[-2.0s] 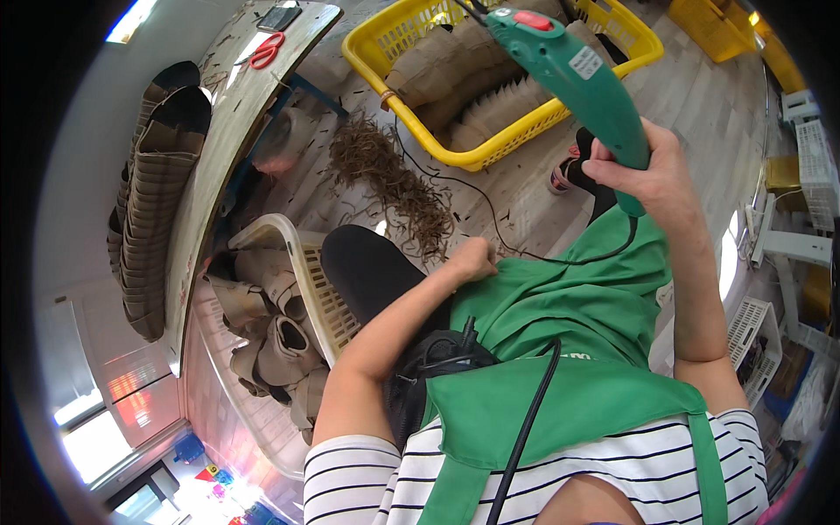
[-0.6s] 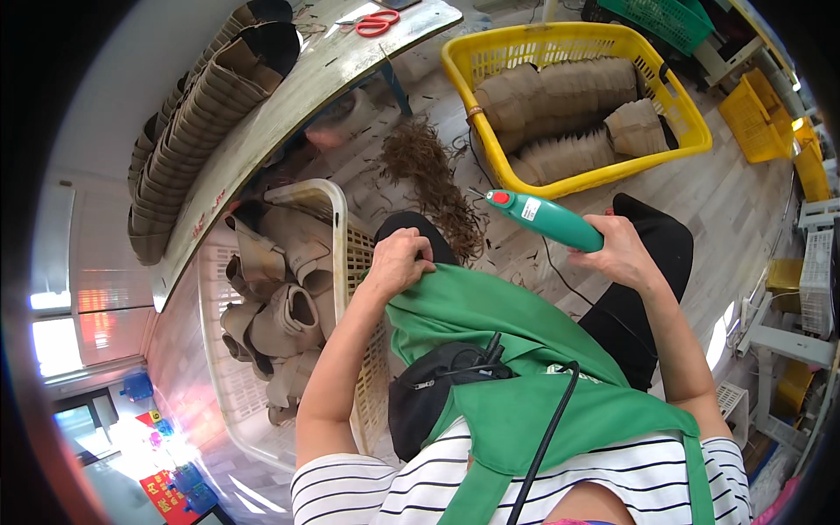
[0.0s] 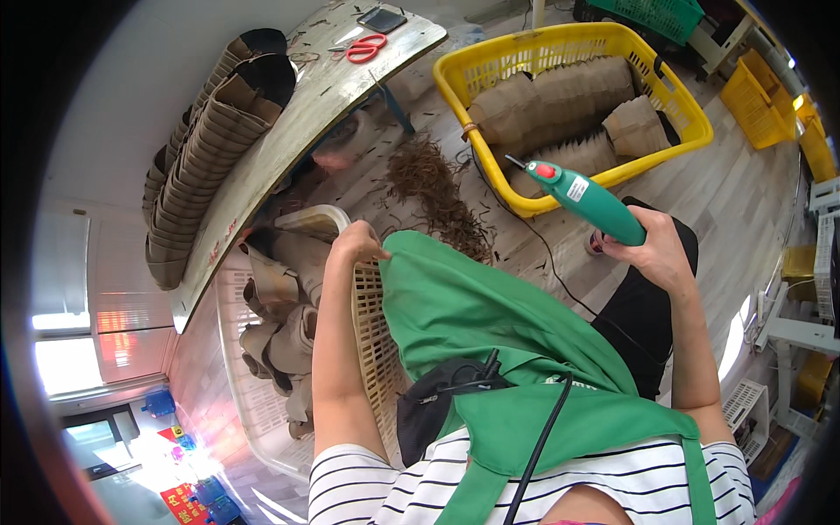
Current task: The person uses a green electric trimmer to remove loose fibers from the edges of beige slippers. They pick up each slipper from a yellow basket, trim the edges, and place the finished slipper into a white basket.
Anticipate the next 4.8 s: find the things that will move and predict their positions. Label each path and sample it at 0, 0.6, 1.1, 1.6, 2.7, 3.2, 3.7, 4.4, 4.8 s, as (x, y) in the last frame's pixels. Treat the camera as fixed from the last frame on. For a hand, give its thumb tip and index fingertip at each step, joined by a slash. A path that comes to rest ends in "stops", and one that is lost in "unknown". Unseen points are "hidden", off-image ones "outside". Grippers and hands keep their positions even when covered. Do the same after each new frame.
green electric trimmer: (591, 202) (586, 199) (567, 196) (604, 113) (699, 146) (696, 144) (674, 138) (643, 137) (635, 141)
white plastic basket: (299, 335) (299, 335) (304, 339) (292, 313) (278, 297) stops
stack of beige slipper uppers: (638, 127) (638, 127) (638, 127) (638, 127) (644, 119) (652, 111) (586, 136) (577, 127) (506, 121)
left hand: (383, 255)/(376, 252) (365, 272)/(331, 256) (360, 309)/(353, 305) (343, 226)/(321, 215) (616, 143)/(600, 143) (621, 119)/(620, 122) (528, 148)/(521, 143) (517, 123)/(508, 118) (371, 155)/(380, 128)
right hand: (610, 246)/(617, 236) (607, 242)/(614, 232) (590, 235)/(598, 228) (612, 162)/(614, 157) (683, 153)/(682, 157) (680, 152)/(681, 158) (658, 148)/(660, 154) (625, 158)/(629, 160) (624, 182)/(626, 178)

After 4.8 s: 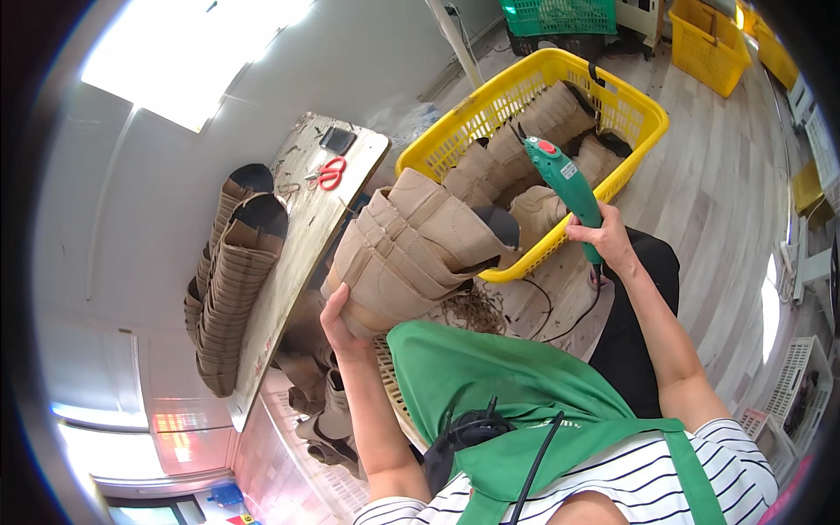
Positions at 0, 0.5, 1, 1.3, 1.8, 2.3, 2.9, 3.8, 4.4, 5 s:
green electric trimmer: (568, 185) (447, 248) (535, 250) (507, 279) (485, 303) (478, 302) (452, 296) (480, 258) (488, 267) (464, 281)
stack of beige slipper uppers: (407, 252) (394, 340) (344, 318) (337, 323) (342, 324) (329, 322) (319, 326) (362, 366) (378, 366) (375, 373)
left hand: (344, 288)/(349, 260) (391, 332)/(398, 297) (309, 362)/(314, 334) (299, 372)/(302, 343) (303, 369)/(306, 345) (359, 378)/(339, 338) (380, 387)/(348, 354) (329, 412)/(323, 370) (335, 411)/(335, 371) (342, 411)/(344, 358)
right hand: (570, 230)/(572, 224) (482, 297)/(476, 277) (569, 268)/(574, 247) (547, 273)/(548, 260) (529, 288)/(524, 277) (499, 339)/(508, 313) (475, 343)/(481, 316) (523, 253)/(519, 240) (526, 263)/(526, 250) (512, 271)/(502, 257)

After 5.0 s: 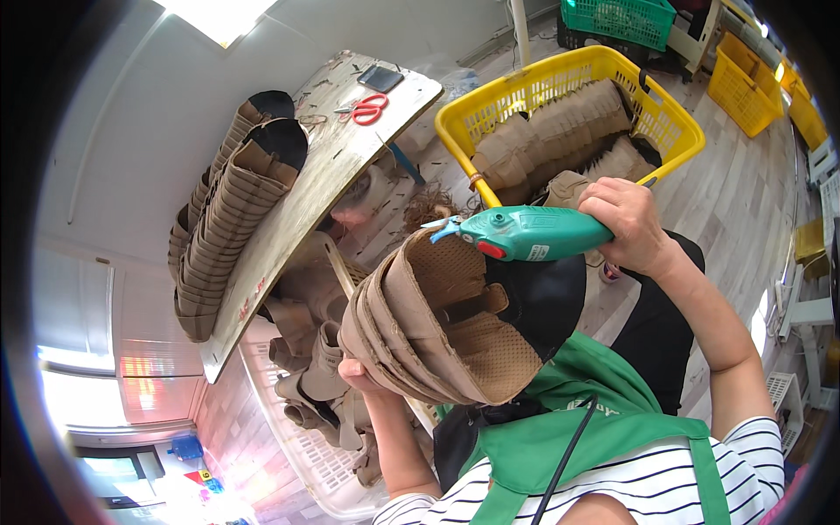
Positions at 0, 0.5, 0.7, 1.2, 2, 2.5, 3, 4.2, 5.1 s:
green electric trimmer: (538, 234) (519, 240) (558, 193) (574, 212) (540, 258) (522, 276) (508, 275) (506, 209) (555, 206)
stack of beige slipper uppers: (444, 319) (451, 321) (364, 298) (249, 372) (362, 264) (377, 256) (392, 245) (394, 239) (257, 402)
left hand: (356, 368)/(366, 306) (369, 368)/(375, 308) (321, 376)/(301, 334) (233, 401)/(221, 392) (285, 301)/(296, 280) (309, 294)/(322, 272) (369, 320)/(352, 274) (421, 333)/(428, 311) (242, 426)/(232, 414)
right hand: (587, 233)/(587, 216) (571, 242)/(571, 223) (593, 218)/(600, 199) (597, 242)/(608, 224) (585, 259)/(593, 248) (573, 279)/(578, 265) (538, 317)/(550, 291) (514, 268)/(528, 248) (565, 257)/(573, 243)

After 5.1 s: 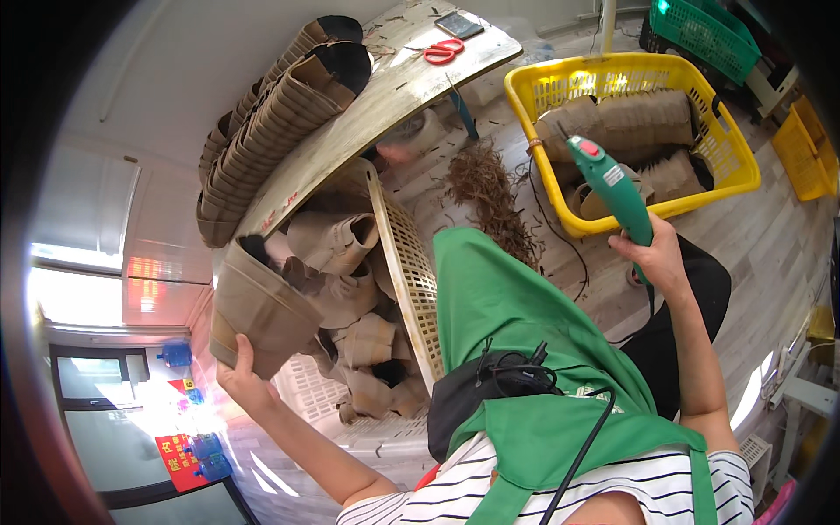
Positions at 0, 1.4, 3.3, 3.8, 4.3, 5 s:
green electric trimmer: (614, 188) (557, 268) (607, 174) (622, 189) (615, 200) (589, 267)
stack of beige slipper uppers: (262, 312) (416, 207) (359, 245) (313, 361) (273, 326) (411, 202)
left hand: (241, 336)/(233, 322) (347, 226)/(358, 205) (363, 293)/(349, 274) (289, 366)/(277, 372) (244, 332)/(245, 326) (335, 213)/(349, 190)
right hand: (612, 240)/(622, 230) (599, 286)/(610, 273) (592, 228)/(601, 218) (614, 241)/(624, 230) (616, 254)/(626, 236) (624, 289)/(633, 274)

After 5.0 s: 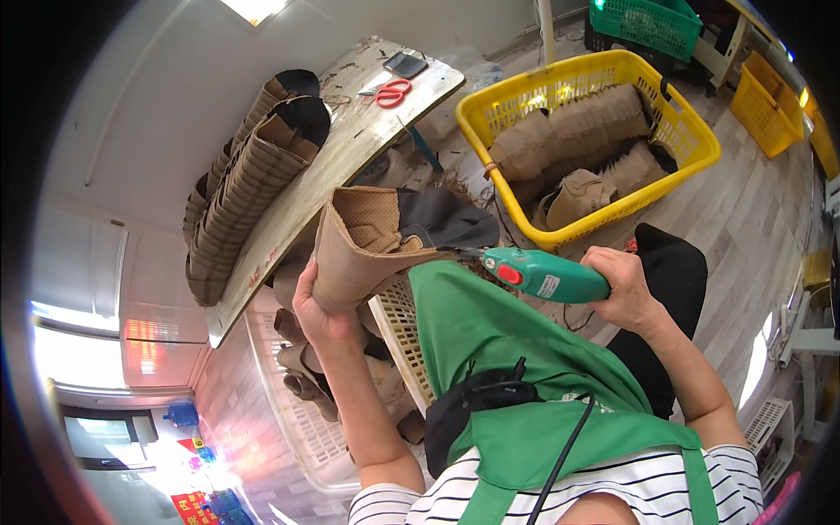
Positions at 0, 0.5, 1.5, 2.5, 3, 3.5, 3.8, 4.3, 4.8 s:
green electric trimmer: (547, 277) (534, 277) (523, 278) (520, 237) (535, 188) (653, 163) (655, 159) (659, 158) (607, 190)
stack of beige slipper uppers: (374, 245) (389, 250) (405, 236) (401, 214) (371, 248) hidden hidden hidden hidden
small stack of beige slipper uppers: (577, 197) (577, 197) (577, 197) (577, 197) (577, 197) (577, 197) (577, 197) (570, 184) (543, 233)
left hand: (307, 264)/(317, 242) (327, 269)/(335, 248) (371, 274)/(368, 244) (425, 290)/(432, 269) (404, 322)/(404, 300) (477, 263)/(471, 245) (557, 203)/(542, 182) (549, 176)/(548, 168) (487, 182)/(501, 167)
right hand: (587, 290)/(591, 274) (578, 288)/(582, 273) (545, 313)/(566, 290) (531, 297)/(538, 266) (532, 250)/(543, 237) (638, 187)/(641, 190) (644, 183)/(647, 187) (646, 184)/(649, 187) (619, 249)/(612, 234)

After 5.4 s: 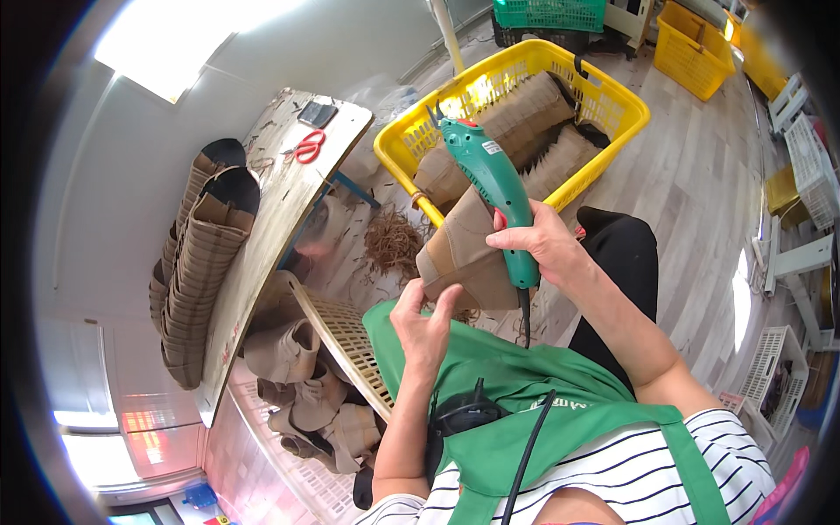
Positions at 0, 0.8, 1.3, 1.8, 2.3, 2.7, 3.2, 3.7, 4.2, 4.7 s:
green electric trimmer: (496, 184) (459, 210) (473, 217) (491, 260) (472, 270) (466, 293) (455, 297) (449, 293) (445, 274) (437, 214)
small stack of beige slipper uppers: (467, 256) (451, 290) (402, 273) (309, 292) (323, 293) (332, 290) (321, 277) (346, 266) (324, 272) (332, 284)
left hand: (447, 286)/(437, 284) (439, 296)/(432, 263) (338, 298)/(355, 272) (255, 336)/(261, 312) (266, 332)/(273, 309) (271, 329)/(285, 305) (316, 346)/(294, 300) (357, 335)/(328, 298) (373, 325)/(357, 314) (360, 347)/(343, 334)
right hand: (492, 241)/(498, 225) (471, 264)/(474, 247) (491, 274)/(492, 260) (530, 269)/(533, 250) (515, 263)/(518, 252) (515, 287)/(515, 272) (488, 324)/(504, 300) (479, 329)/(494, 300) (470, 326)/(471, 293) (454, 277)/(465, 255)

